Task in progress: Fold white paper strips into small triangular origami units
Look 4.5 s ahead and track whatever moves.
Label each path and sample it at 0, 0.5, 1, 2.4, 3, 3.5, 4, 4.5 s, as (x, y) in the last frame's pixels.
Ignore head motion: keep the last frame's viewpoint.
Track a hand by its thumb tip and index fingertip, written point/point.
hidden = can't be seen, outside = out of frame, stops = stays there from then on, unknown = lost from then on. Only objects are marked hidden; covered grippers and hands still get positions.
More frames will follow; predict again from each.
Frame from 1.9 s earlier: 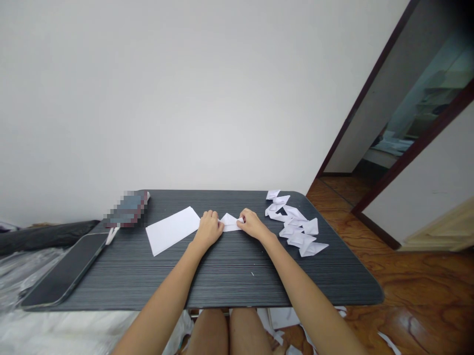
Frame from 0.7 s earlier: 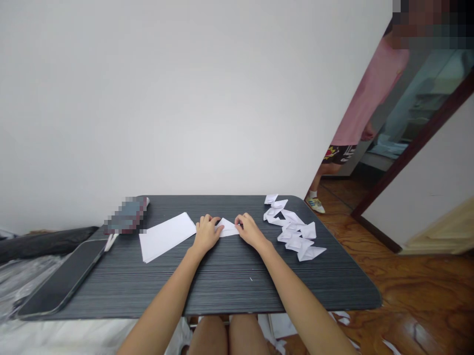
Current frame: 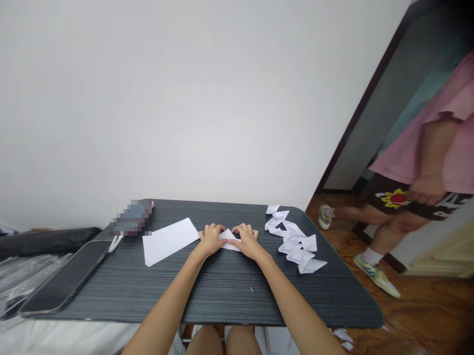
folded white paper: (230, 240) (229, 237) (231, 234) (232, 233) (230, 230) (231, 217) (232, 215) (232, 220)
left hand: (227, 240)/(226, 232) (226, 237)/(224, 233) (225, 235)/(225, 237) (220, 237)/(228, 239) (226, 234)/(227, 227) (219, 219)/(220, 218) (221, 220)/(223, 220) (223, 222)/(224, 222)
right hand: (230, 240)/(232, 234) (232, 238)/(232, 235) (237, 234)/(236, 237) (241, 229)/(239, 229) (236, 235)/(236, 234) (239, 224)/(239, 221) (248, 217)/(249, 213) (248, 218)/(249, 214)

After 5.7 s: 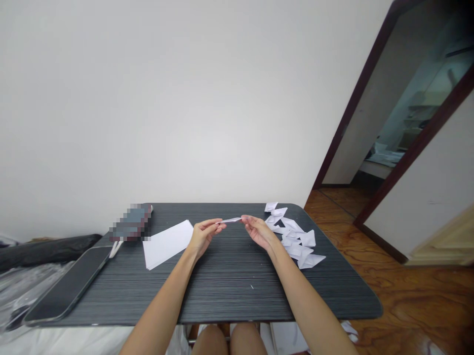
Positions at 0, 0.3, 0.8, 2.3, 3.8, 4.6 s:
left hand: (219, 225)/(222, 221) (218, 222)/(220, 221) (217, 221)/(217, 218) (232, 237)/(233, 223) (228, 227)/(226, 222) (230, 229)/(227, 216)
right hand: (246, 219)/(244, 217) (241, 220)/(239, 219) (239, 219)/(242, 220) (238, 224)/(236, 225) (232, 228)/(229, 220) (236, 224)/(232, 221)

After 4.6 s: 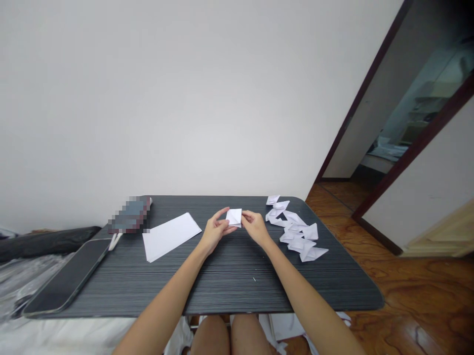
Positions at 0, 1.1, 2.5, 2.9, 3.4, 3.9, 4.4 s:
folded white paper: (234, 218) (236, 221) (233, 219) (234, 218) (230, 228) (235, 217) (232, 216)
left hand: (232, 221)/(229, 208) (234, 225)/(237, 217) (231, 220)/(233, 219) (227, 216)/(230, 223) (227, 218)/(230, 224) (225, 218)/(226, 215) (234, 225)/(235, 215)
right hand: (238, 217)/(234, 214) (244, 214)/(243, 224) (240, 221)/(238, 221) (240, 221)/(240, 224) (235, 225)/(237, 233) (243, 215)/(243, 224) (234, 224)/(232, 221)

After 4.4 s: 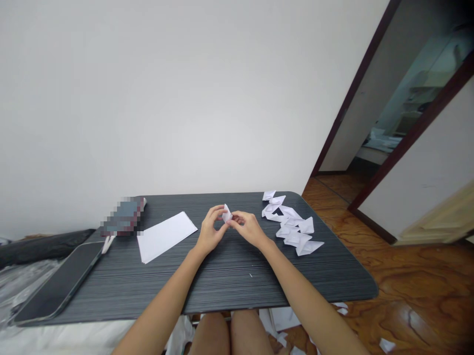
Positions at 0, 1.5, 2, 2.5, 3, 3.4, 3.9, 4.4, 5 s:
folded white paper: (227, 214) (230, 228) (228, 226) (226, 227) (228, 227) (227, 228) stops
left hand: (229, 222)/(230, 213) (231, 228)/(237, 226) (224, 227)/(226, 229) (220, 224)/(222, 227) (218, 226)/(220, 228) (217, 225)/(217, 229) (216, 226)/(217, 225) (221, 233)/(227, 231) (211, 233)/(221, 227)
right hand: (228, 221)/(227, 218) (235, 229)/(234, 222) (234, 227)/(233, 228) (235, 227)/(233, 227) (234, 224)/(234, 227) (232, 224)/(234, 228) (230, 225)/(234, 226) (231, 228)/(224, 230) (244, 234)/(234, 230)

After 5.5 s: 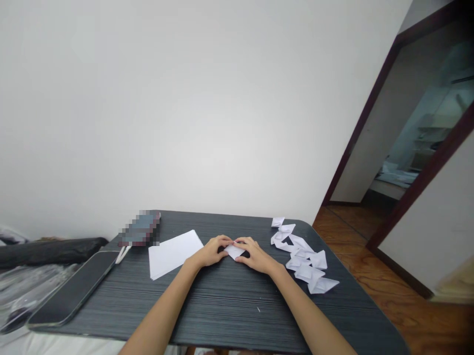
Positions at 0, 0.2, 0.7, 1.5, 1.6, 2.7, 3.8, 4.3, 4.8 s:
folded white paper: (235, 250) (236, 251) (234, 246) (238, 241) (238, 242) (239, 246) (237, 249) (239, 244) (240, 237)
left hand: (228, 253)/(237, 245) (231, 250)/(235, 241) (227, 244)/(232, 236) (234, 237)/(237, 235) (233, 238)/(236, 236) (234, 243)/(234, 245) (236, 245)/(241, 248) (237, 243)/(241, 246) (239, 244)/(241, 243)
right hand: (238, 261)/(231, 245) (237, 261)/(231, 244) (236, 261)/(231, 241) (242, 239)/(234, 236) (243, 240)/(236, 235) (245, 245)/(240, 241) (241, 242)/(237, 245) (242, 241)/(240, 239) (241, 241)/(238, 232)

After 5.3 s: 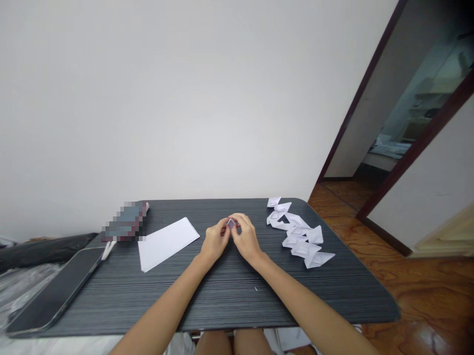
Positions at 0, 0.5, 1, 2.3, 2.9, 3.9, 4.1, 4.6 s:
folded white paper: (231, 224) (228, 226) (229, 227) (233, 233) (232, 233) (231, 231) (231, 234) (233, 234)
left hand: (231, 228)/(233, 221) (225, 225)/(226, 223) (231, 230)/(228, 223) (231, 228)/(233, 234) (230, 230)/(234, 231) (225, 231)/(228, 229) (225, 233)/(233, 228) (225, 235)/(232, 232)
right hand: (234, 224)/(228, 218) (234, 225)/(227, 220) (232, 226)/(232, 224) (232, 225)/(228, 226) (233, 225)/(230, 228) (242, 228)/(234, 230) (240, 238)/(235, 236) (241, 235)/(238, 238)

